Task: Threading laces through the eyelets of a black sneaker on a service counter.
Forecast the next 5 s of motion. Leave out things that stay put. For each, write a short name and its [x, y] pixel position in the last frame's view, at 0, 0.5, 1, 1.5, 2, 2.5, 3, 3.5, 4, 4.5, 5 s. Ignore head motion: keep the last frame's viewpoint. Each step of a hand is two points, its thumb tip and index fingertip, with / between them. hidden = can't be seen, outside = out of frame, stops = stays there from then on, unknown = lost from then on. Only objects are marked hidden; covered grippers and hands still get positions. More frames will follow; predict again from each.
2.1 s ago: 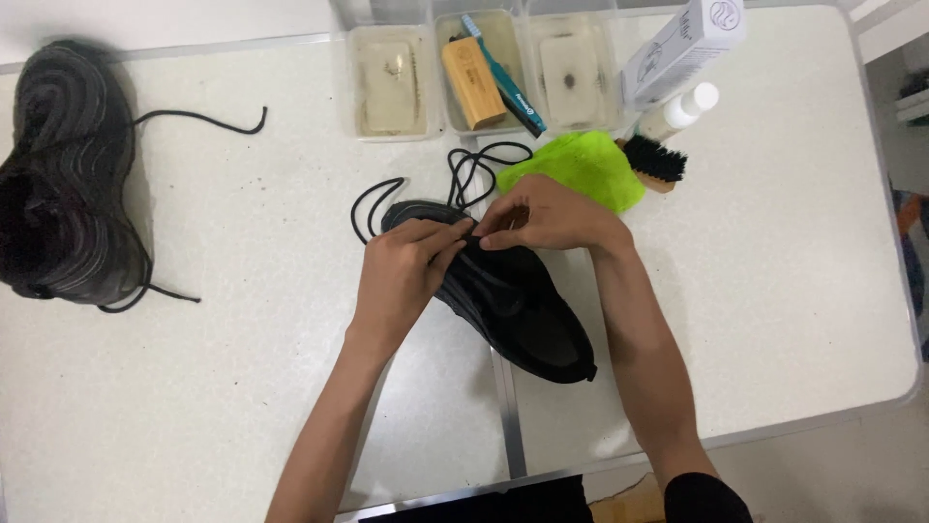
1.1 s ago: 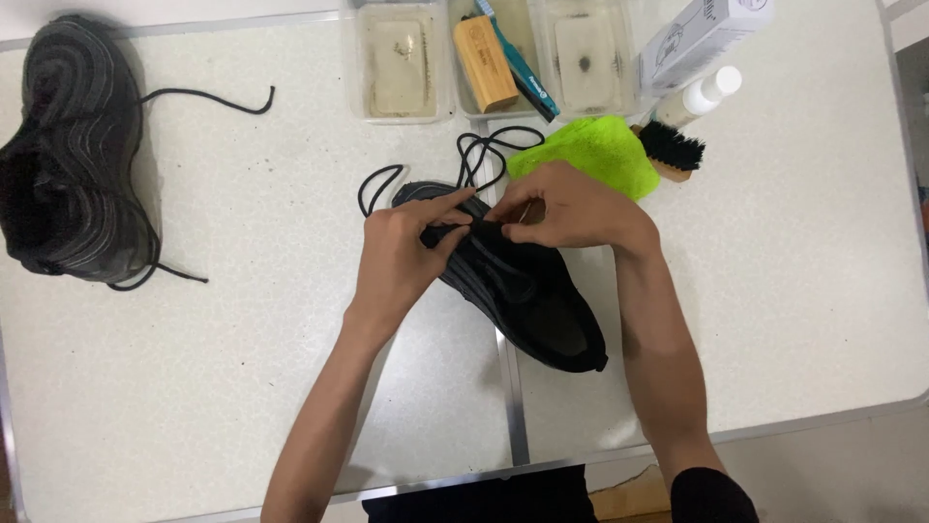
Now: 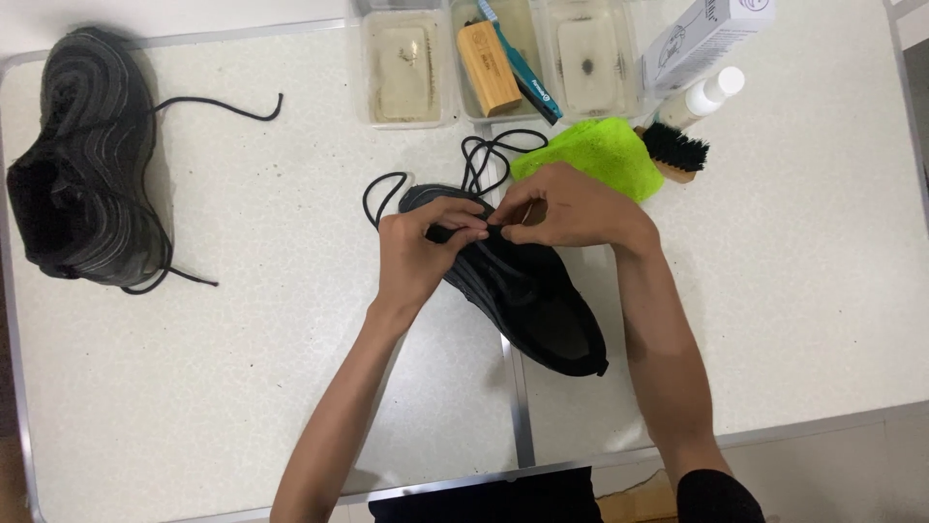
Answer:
left hand: [488, 233]/[487, 212] [473, 227]/[477, 225] [479, 228]/[485, 217] [484, 233]/[488, 210] [459, 224]/[464, 223] [474, 227]/[474, 224] [472, 228]/[471, 224] [475, 223]/[471, 218] [488, 240]/[496, 237] [482, 242]/[493, 243] [496, 253]/[506, 249]
right hand: [502, 234]/[488, 231] [499, 233]/[487, 231] [500, 233]/[491, 229] [501, 231]/[488, 225] [500, 231]/[489, 226] [497, 229]/[486, 226] [486, 231]/[481, 223] [477, 217]/[470, 214] [477, 230]/[479, 225] [479, 228]/[477, 231] [481, 244]/[497, 249]

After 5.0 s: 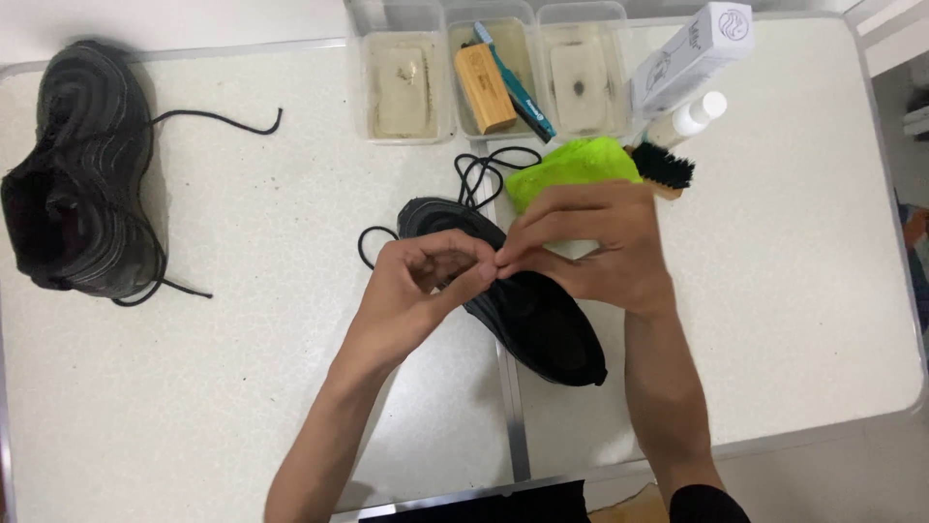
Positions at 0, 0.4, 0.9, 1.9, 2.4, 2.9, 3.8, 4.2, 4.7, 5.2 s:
black shoelace: [473, 183] [474, 163] [469, 172] [477, 163] stops
left hand: [499, 266]/[508, 262] [512, 216]/[520, 213] [499, 230]/[500, 226] [489, 223]/[497, 230] [508, 228]/[492, 222] [509, 217]/[502, 195] [503, 219]/[491, 216] [480, 213]/[487, 222] [484, 241]/[496, 254] [499, 220]/[487, 227]
right hand: [485, 257]/[501, 262] [523, 198]/[524, 204] [502, 222]/[503, 209] [504, 235]/[499, 237] [504, 245]/[506, 223] [510, 206]/[514, 201] [505, 215]/[522, 211] [498, 236]/[503, 237] [503, 279]/[508, 273] [529, 218]/[523, 224]

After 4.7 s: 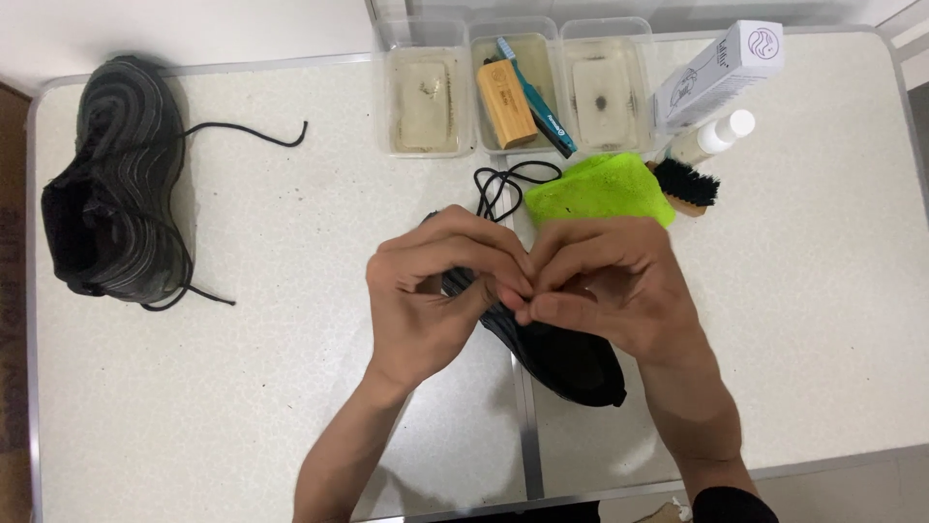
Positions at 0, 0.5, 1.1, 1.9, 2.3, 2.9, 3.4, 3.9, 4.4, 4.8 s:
left hand: [506, 269]/[519, 284] [522, 248]/[510, 256] [506, 251]/[515, 277] [517, 267]/[530, 284] [498, 271]/[524, 297] [477, 217]/[482, 220] [490, 252]/[499, 253] [492, 257]/[506, 234] [501, 258]/[513, 217] [501, 258]/[501, 260]
right hand: [525, 308]/[529, 302] [552, 249]/[547, 255] [542, 245]/[531, 273] [531, 287]/[526, 311] [531, 312]/[526, 305] [519, 262]/[539, 271] [504, 257]/[507, 264] [509, 258]/[510, 266] [514, 263]/[504, 258] [516, 263]/[504, 252]

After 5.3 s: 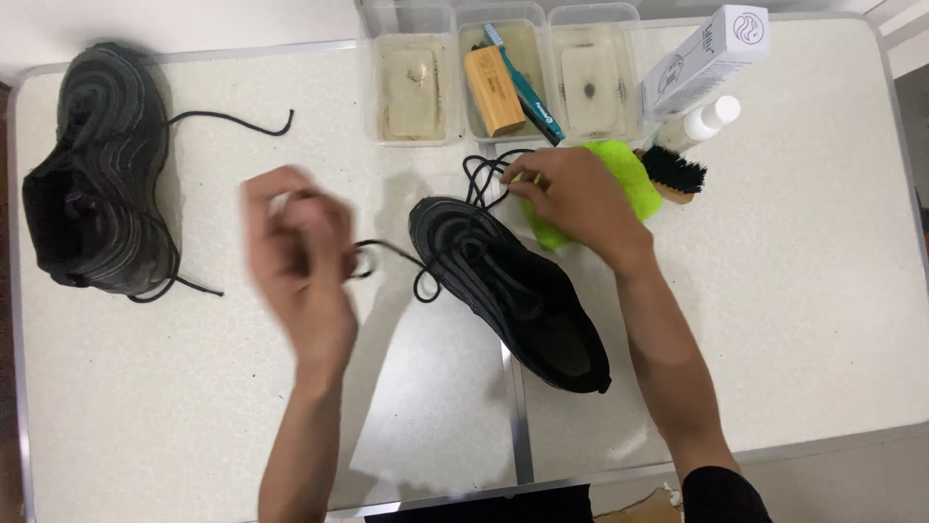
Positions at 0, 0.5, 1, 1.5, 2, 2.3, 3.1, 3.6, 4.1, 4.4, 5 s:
black sneaker: [508, 293] [508, 293] [511, 292] [497, 299] [477, 288] stops
black shoelace: [483, 183] [489, 188] [510, 166] [555, 223] [569, 247] [565, 248] [544, 233] [551, 254] [633, 189] [539, 223] [630, 190]
left hand: [317, 204]/[322, 192] [416, 236]/[393, 203] [545, 310]/[495, 212] [456, 311]/[484, 218] [452, 261]/[452, 229] [462, 243]/[458, 221] [454, 239]/[461, 230] [457, 245]/[466, 232] [461, 244]/[468, 230] [456, 239]/[463, 228] [463, 262]/[456, 232]
right hand: [508, 186]/[504, 181] [510, 154]/[495, 158] [628, 142]/[614, 95] [634, 154]/[667, 97] [599, 215]/[582, 202] [651, 256]/[644, 264] [548, 185]/[550, 177] [521, 174]/[509, 174] [516, 243]/[526, 245] [541, 209]/[541, 212] [474, 218]/[469, 220]

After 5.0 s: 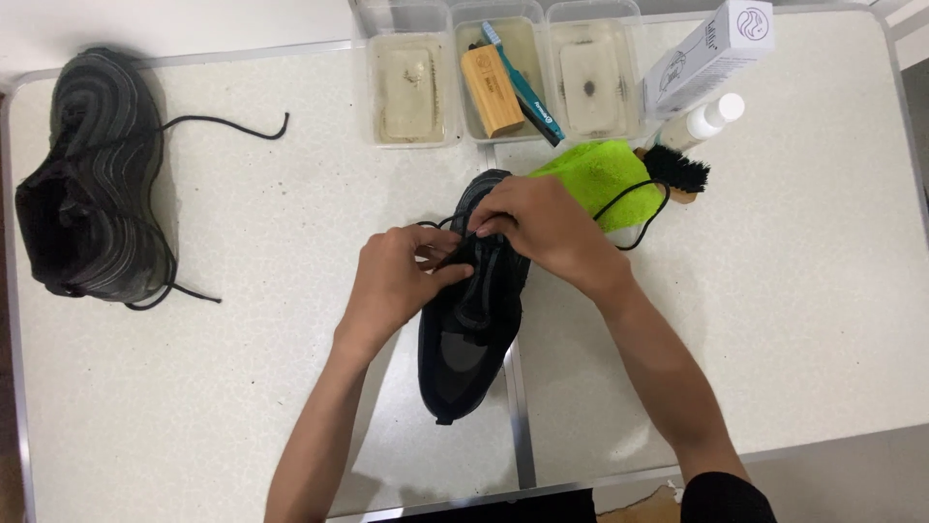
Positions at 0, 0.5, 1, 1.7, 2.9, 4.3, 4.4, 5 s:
black shoelace: [633, 196] [631, 195] [631, 196] [633, 197] [591, 325] [431, 367] [429, 376] [479, 303]
left hand: [464, 270]/[456, 240] [458, 262]/[457, 240] [459, 267]/[457, 243] [462, 267]/[447, 242] [464, 259]/[473, 242] outside outside [466, 298]/[452, 302]
right hand: [474, 226]/[469, 227] [474, 226]/[479, 230] [461, 236]/[459, 236] [457, 246]/[475, 252] [848, 379]/[894, 334] [470, 259]/[453, 208] [473, 258]/[452, 208] [477, 281]/[480, 277]

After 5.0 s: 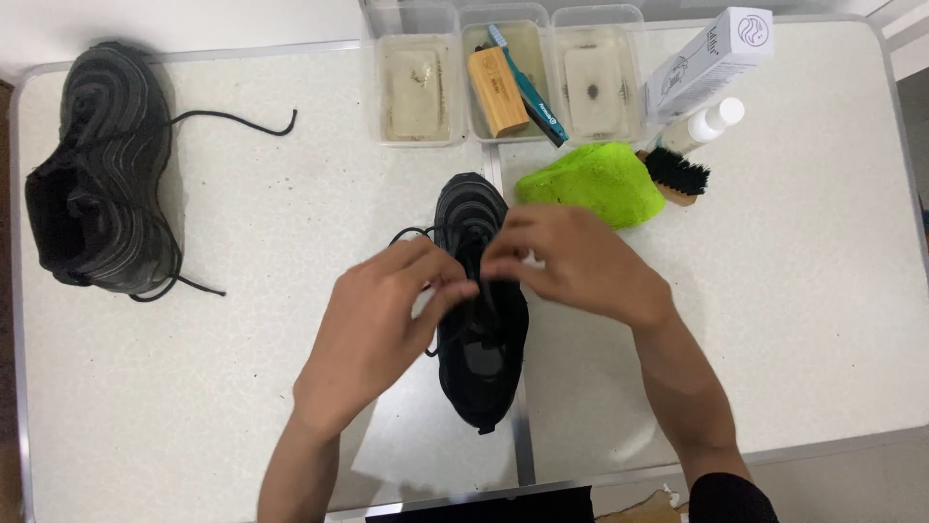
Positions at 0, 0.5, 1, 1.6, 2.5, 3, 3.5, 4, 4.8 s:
black shoelace: [485, 293] [483, 278] [551, 141] [568, 169] [426, 275] [439, 225] [562, 246] [504, 221] [402, 200]
left hand: [473, 287]/[460, 290] [451, 277]/[452, 251] [455, 229]/[474, 221] [453, 237]/[449, 261] [341, 386]/[391, 359] [434, 231]/[422, 247] [531, 274]/[536, 289] [456, 208]/[452, 226] [206, 181]/[242, 215]
right hand: [484, 272]/[486, 269] [492, 312]/[497, 308] [650, 137]/[658, 130] [638, 140]/[643, 138] [479, 255]/[474, 243] [464, 226]/[454, 218] [644, 182]/[616, 191] [550, 176]/[545, 235] [485, 195]/[504, 188]

